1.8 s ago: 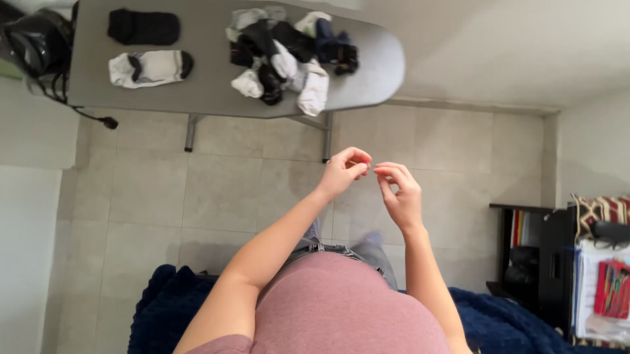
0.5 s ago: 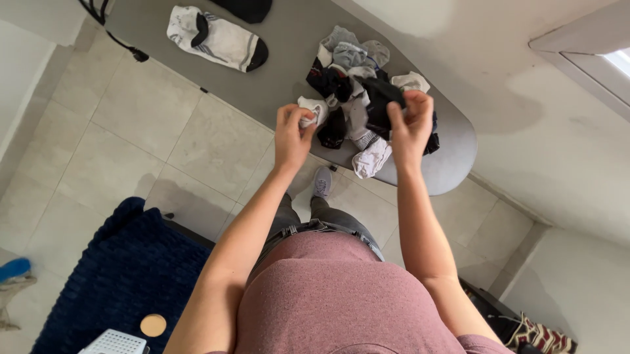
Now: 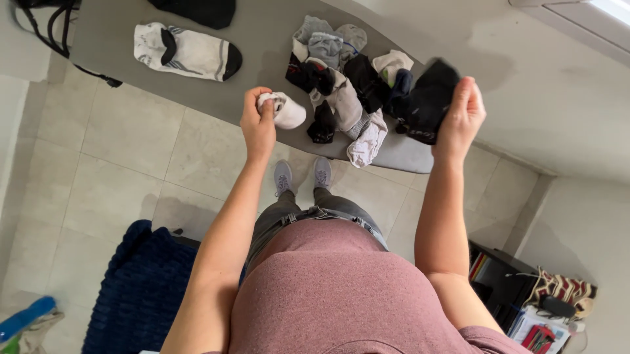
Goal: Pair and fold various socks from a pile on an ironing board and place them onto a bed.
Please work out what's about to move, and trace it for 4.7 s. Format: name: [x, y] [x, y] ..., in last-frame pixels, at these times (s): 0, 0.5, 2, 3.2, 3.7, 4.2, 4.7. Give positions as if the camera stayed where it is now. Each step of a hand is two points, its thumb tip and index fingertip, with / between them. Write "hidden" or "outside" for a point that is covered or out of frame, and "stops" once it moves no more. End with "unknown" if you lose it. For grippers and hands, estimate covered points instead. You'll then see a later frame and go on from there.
white sock with black logo: [285, 110] [317, 104] [284, 93] [171, 73] [191, 66] [208, 84] [217, 86]
white sock with black logo: [285, 110] [315, 105] [278, 143] [142, 81] [161, 79] [174, 91] [186, 97]
dark sock with grey toe: [428, 101] [435, 119] [430, 123] stops
left hand: [269, 100]/[267, 91] [298, 103]/[295, 83] [235, 82]/[252, 87] [160, 37]/[170, 48] [164, 38]/[176, 45] [192, 64]/[195, 66] [204, 81]/[201, 83]
right hand: [467, 82]/[448, 92] [438, 135]/[445, 127] [314, 110]/[312, 101] [253, 96]/[264, 95] [255, 99]/[271, 84] [274, 114]/[272, 86] [272, 103]/[285, 100]

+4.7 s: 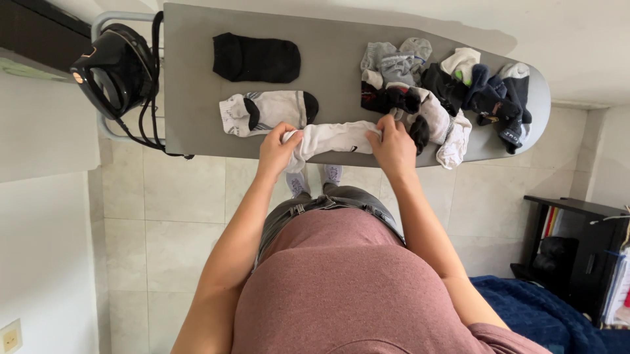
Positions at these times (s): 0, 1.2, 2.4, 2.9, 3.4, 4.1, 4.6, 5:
white sock with black logo: [338, 139] [335, 133] [341, 133] [357, 119] [347, 114] [344, 113] [331, 126] [334, 128]
white sock with black logo: [293, 153] [297, 156] [260, 104] [265, 116] stops
left hand: [301, 134]/[296, 135] [307, 125]/[305, 130] [318, 96]/[316, 80] [354, 104]/[353, 104] [341, 95]/[342, 97] [345, 108]/[340, 105] [328, 108]/[324, 108] [330, 108]/[326, 107]
right hand: [368, 134]/[381, 128] [359, 139]/[360, 130] [370, 129]/[384, 119] [385, 108]/[377, 103] [382, 98]/[382, 93] [360, 112]/[359, 108] [341, 125]/[346, 124] [355, 119]/[351, 118]

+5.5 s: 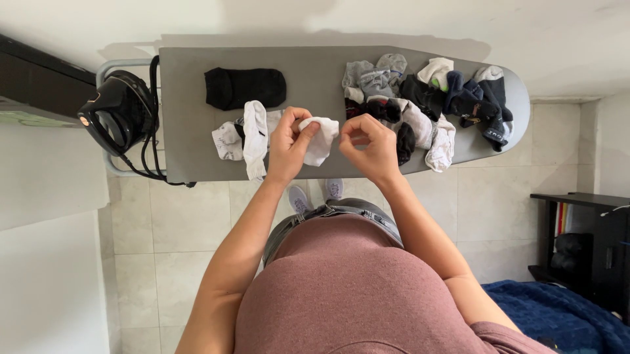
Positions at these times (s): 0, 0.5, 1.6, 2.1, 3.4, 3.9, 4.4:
white sock with black logo: [319, 140] [325, 139] [331, 153] [328, 152] [321, 162] stops
white sock with black logo: [255, 139] [255, 139] [255, 139] [255, 139] [282, 148] [311, 131] [318, 121]
left hand: [316, 123]/[311, 123] [318, 123]/[313, 119] [306, 156]/[290, 167] [312, 154]/[302, 143] [270, 139]/[269, 131] [269, 136]/[260, 141] [312, 130]/[310, 119]
right hand: [344, 136]/[346, 132] [350, 138]/[356, 131] [343, 155]/[338, 146] [329, 141]/[326, 131] [301, 153]/[293, 134] [355, 106]/[353, 110] [325, 126]/[319, 115]

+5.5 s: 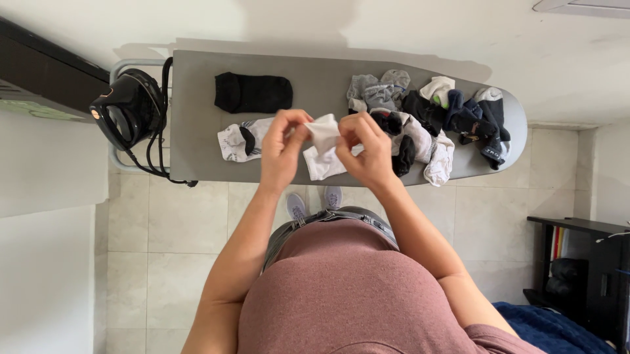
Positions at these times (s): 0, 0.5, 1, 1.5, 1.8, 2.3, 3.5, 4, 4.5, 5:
white sock with black logo: [327, 165] [327, 165] [327, 165] [327, 165] [327, 165] [327, 165] [342, 166] [339, 164] [329, 164] [333, 161]
white sock with black logo: [323, 133] [331, 152] [343, 135] [342, 136] [343, 148] [355, 131] [342, 160] [340, 160] stops
left hand: [309, 128]/[310, 125] [320, 123]/[322, 117] [342, 143]/[331, 128] [332, 145]/[333, 137] [337, 146]/[336, 133] [307, 141]/[303, 138] [322, 169]/[315, 146] [321, 170]/[316, 147] [322, 170]/[318, 150] [325, 171]/[322, 165]
right hand: [341, 137]/[344, 132] [338, 127]/[334, 116] [338, 116]/[345, 121] [347, 118]/[355, 122] [373, 107]/[376, 113] [410, 107]/[421, 110] [375, 159]/[366, 141] [360, 154]/[374, 140] [343, 156]/[350, 148] [344, 158]/[359, 153]

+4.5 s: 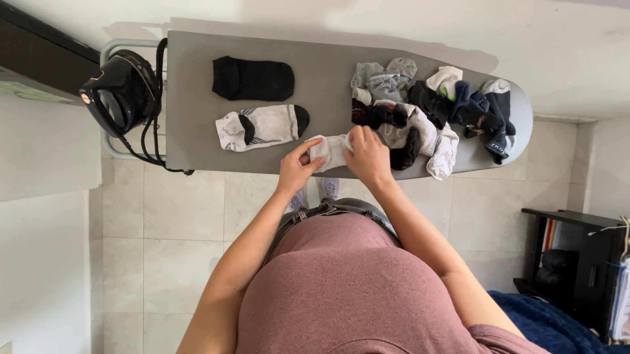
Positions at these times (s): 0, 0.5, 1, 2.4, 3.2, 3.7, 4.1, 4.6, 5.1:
white sock with black logo: [333, 155] [336, 152] [327, 147] [368, 160] [460, 291] outside outside outside outside
white sock with black logo: [333, 151] [337, 150] [330, 144] [357, 159] [441, 273] outside outside outside outside
left hand: [324, 161]/[320, 140] [327, 162]/[324, 156] [326, 175]/[327, 157] [357, 138]/[364, 142] [458, 280]/[455, 278] outside outside outside outside
right hand: [346, 146]/[353, 139] [347, 148]/[362, 143] [330, 152]/[338, 141] [378, 165]/[373, 152] [482, 319]/[471, 292] outside outside outside outside

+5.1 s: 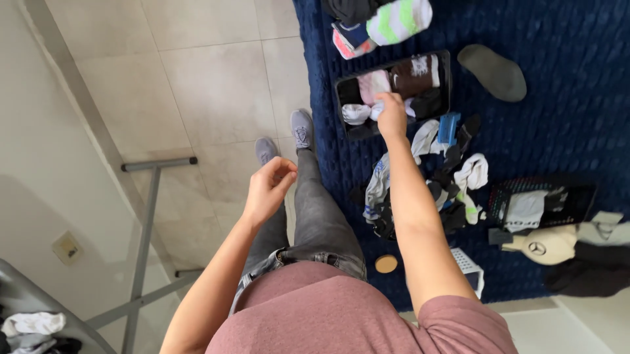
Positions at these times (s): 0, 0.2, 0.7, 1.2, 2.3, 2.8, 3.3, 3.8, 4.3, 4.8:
left hand: [294, 173]/[293, 169] [286, 171]/[286, 167] [165, 237]/[163, 230] outside outside outside outside outside outside outside
right hand: [386, 106]/[378, 95] [374, 99]/[371, 92] [192, 201]/[186, 199] outside outside outside outside outside outside outside

